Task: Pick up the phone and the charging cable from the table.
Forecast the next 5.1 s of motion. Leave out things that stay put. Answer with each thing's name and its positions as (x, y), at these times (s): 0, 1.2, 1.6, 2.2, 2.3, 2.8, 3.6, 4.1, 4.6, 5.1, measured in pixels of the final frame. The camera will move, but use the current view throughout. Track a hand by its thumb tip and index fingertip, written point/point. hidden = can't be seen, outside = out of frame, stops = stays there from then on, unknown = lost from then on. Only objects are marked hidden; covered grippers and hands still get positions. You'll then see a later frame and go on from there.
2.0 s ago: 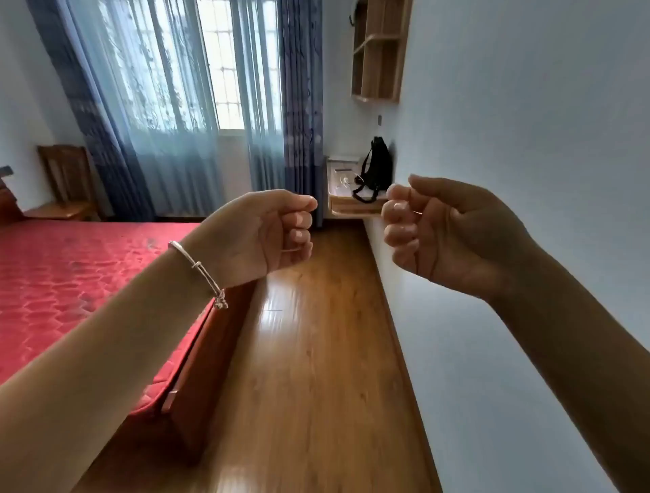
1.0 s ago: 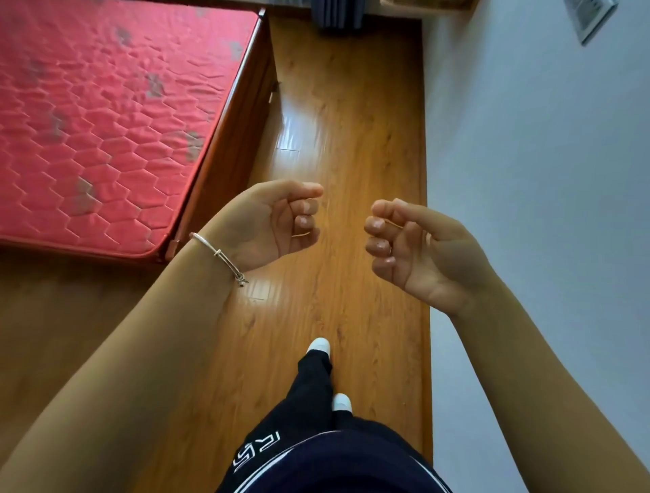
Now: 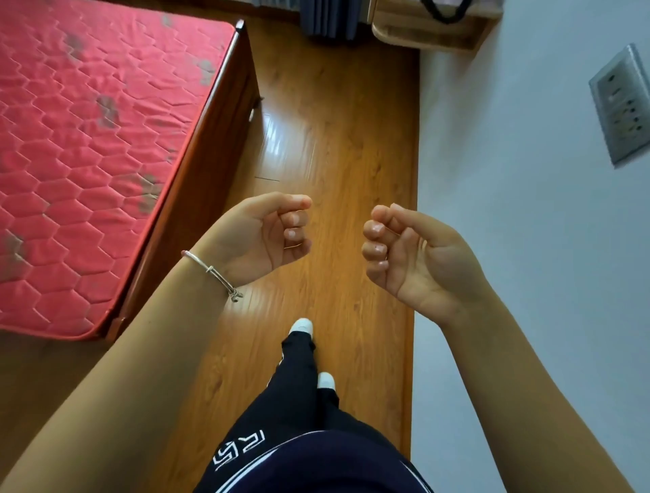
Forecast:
left hand: (306, 202)/(306, 204) outside outside outside outside outside outside outside outside outside
right hand: (389, 210)/(378, 217) outside outside outside outside outside outside outside outside outside

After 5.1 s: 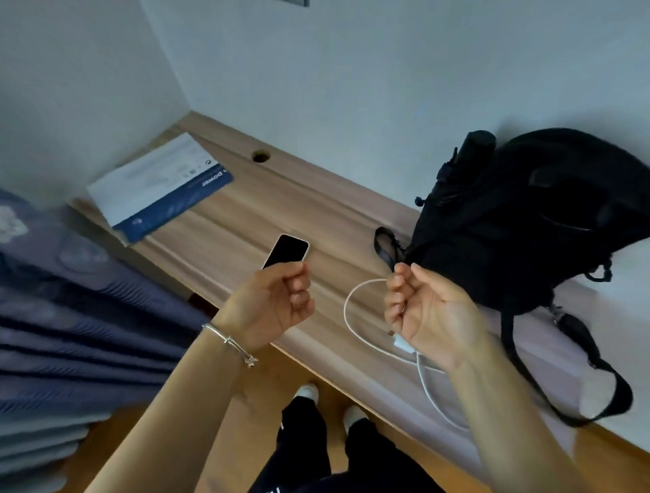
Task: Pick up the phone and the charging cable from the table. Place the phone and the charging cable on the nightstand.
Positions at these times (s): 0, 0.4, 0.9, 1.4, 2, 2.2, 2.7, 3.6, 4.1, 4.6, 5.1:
smartphone in white case: (286, 254) (286, 254) (286, 254) (286, 254) (286, 254) (286, 254) (286, 254) (286, 254) (282, 267) (284, 268) (314, 259)
white charging cable with plug: (403, 344) (403, 344) (403, 344) (403, 344) (406, 346) (404, 345) (359, 301) (345, 282) (351, 278) (359, 281) (390, 276)
left hand: (305, 267)/(309, 270) (325, 257)/(329, 262) (374, 262)/(380, 267) (347, 256)/(352, 259) (348, 257)/(354, 263) (343, 257)/(347, 261) (293, 239)/(297, 241) (263, 250)/(266, 249) (268, 252)/(265, 250) (271, 256)/(280, 248) (300, 247)/(308, 242)
right hand: (405, 268)/(396, 270) (426, 302)/(417, 299) (447, 338)/(443, 335) (411, 349)/(437, 334) (417, 362)/(424, 355) (421, 362)/(423, 358) (370, 311)/(363, 321) (359, 292)/(350, 302) (364, 289)/(354, 297) (373, 292)/(362, 300) (403, 289)/(389, 297)

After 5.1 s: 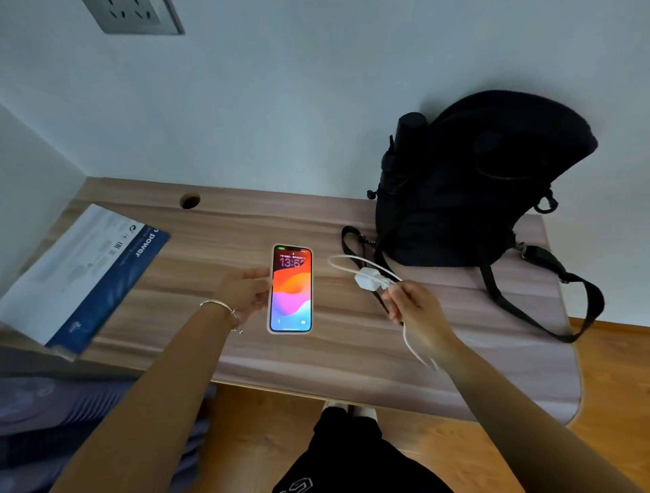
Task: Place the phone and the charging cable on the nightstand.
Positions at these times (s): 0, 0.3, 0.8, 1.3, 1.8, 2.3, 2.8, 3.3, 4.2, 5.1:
smartphone in white case: (291, 289) (341, 276) (442, 281) outside outside outside outside outside outside hidden
white charging cable with plug: (376, 281) (425, 271) (578, 349) outside outside outside outside outside outside hidden
left hand: (273, 284)/(279, 274) (317, 266)/(326, 255) (412, 254)/(426, 247) outside outside outside outside outside outside unknown
right hand: (391, 287)/(382, 301) (444, 281)/(431, 293) (605, 352)/(575, 353) outside outside outside outside outside unknown

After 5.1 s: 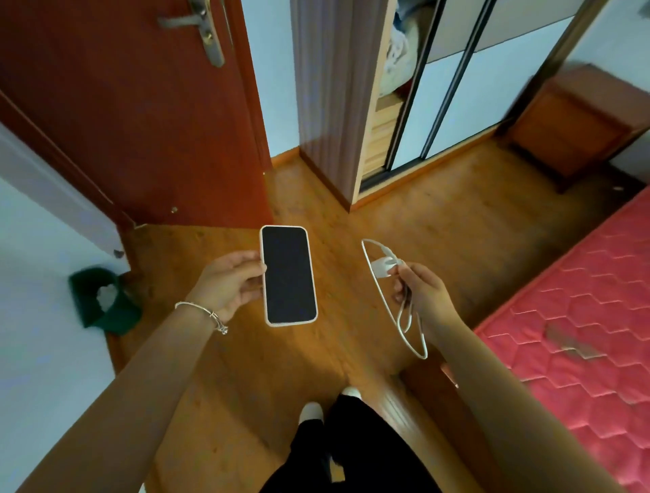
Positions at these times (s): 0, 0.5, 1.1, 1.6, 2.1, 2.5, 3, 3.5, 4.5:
smartphone in white case: (288, 275) (365, 193) (425, 123) (465, 104) (507, 80) (537, 61) (579, 52) (612, 53) outside
white charging cable with plug: (393, 282) (454, 212) (493, 150) (524, 128) (568, 101) (591, 82) (628, 70) outside outside
left hand: (264, 269)/(269, 257) (350, 183)/(354, 175) (411, 114)/(420, 108) (455, 91)/(460, 92) (500, 68)/(502, 68) (530, 50)/(534, 50) (573, 42)/(577, 42) (606, 42)/(609, 43) outside
right hand: (400, 266)/(388, 276) (458, 206)/(449, 207) (501, 144)/(492, 144) (532, 122)/(523, 120) (575, 97)/(567, 94) (598, 79)/(591, 75) (634, 69)/(629, 64) outside outside

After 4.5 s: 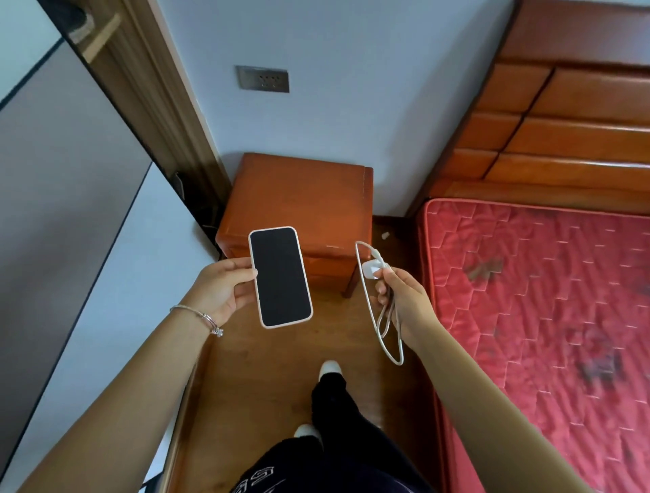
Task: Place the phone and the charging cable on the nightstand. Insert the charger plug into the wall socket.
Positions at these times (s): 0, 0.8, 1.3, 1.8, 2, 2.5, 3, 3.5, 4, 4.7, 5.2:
smartphone in white case: (280, 276) (276, 143) (273, 124) (278, 156) (281, 175) (286, 194) (287, 197) stops
white charging cable with plug: (380, 285) (345, 150) (332, 124) (329, 148) (328, 164) (325, 180) (321, 180) (320, 180) (322, 183) (322, 158) (323, 102)
left hand: (257, 269)/(263, 257) (258, 148)/(263, 139) (257, 130)/(260, 124) (265, 161)/(266, 152) (270, 179)/(271, 171) (276, 199)/(277, 191) (277, 202)/(278, 194) (275, 205)/(278, 195) (274, 204)/(276, 199) (265, 169)/(269, 166) (261, 112)/(266, 111)
right hand: (383, 269)/(372, 275) (347, 140)/(338, 143) (332, 118)/(325, 120) (329, 145)/(322, 146) (330, 162)/(324, 163) (326, 181)/(319, 183) (322, 180)/(315, 183) (321, 181)/(315, 184) (323, 184)/(316, 187) (324, 155)/(318, 158) (326, 97)/(319, 100)

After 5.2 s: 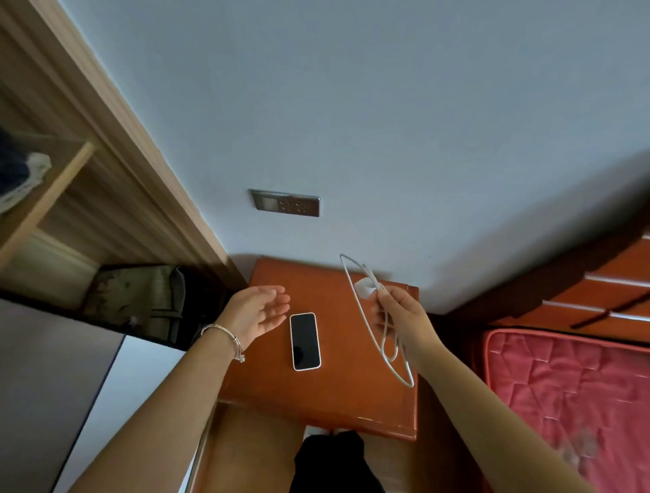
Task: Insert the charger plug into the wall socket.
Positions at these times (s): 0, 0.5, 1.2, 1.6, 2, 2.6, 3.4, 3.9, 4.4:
white charging cable with plug: (374, 303) (365, 296) (336, 293) (332, 289) (293, 279) (269, 289) (276, 274) (268, 275) (267, 273)
left hand: (277, 296)/(285, 291) (297, 287)/(305, 280) (295, 274)/(299, 269) (289, 264)/(291, 261) (267, 252)/(267, 250) (241, 274)/(240, 272) (254, 266)/(263, 274) (268, 251)/(273, 271) (265, 257)/(267, 268)
right hand: (379, 291)/(369, 301) (365, 274)/(353, 285) (342, 276)/(334, 292) (332, 264)/(320, 287) (299, 262)/(294, 284) (283, 277)/(270, 288) (289, 269)/(278, 281) (274, 280)/(277, 302) (286, 266)/(275, 289)

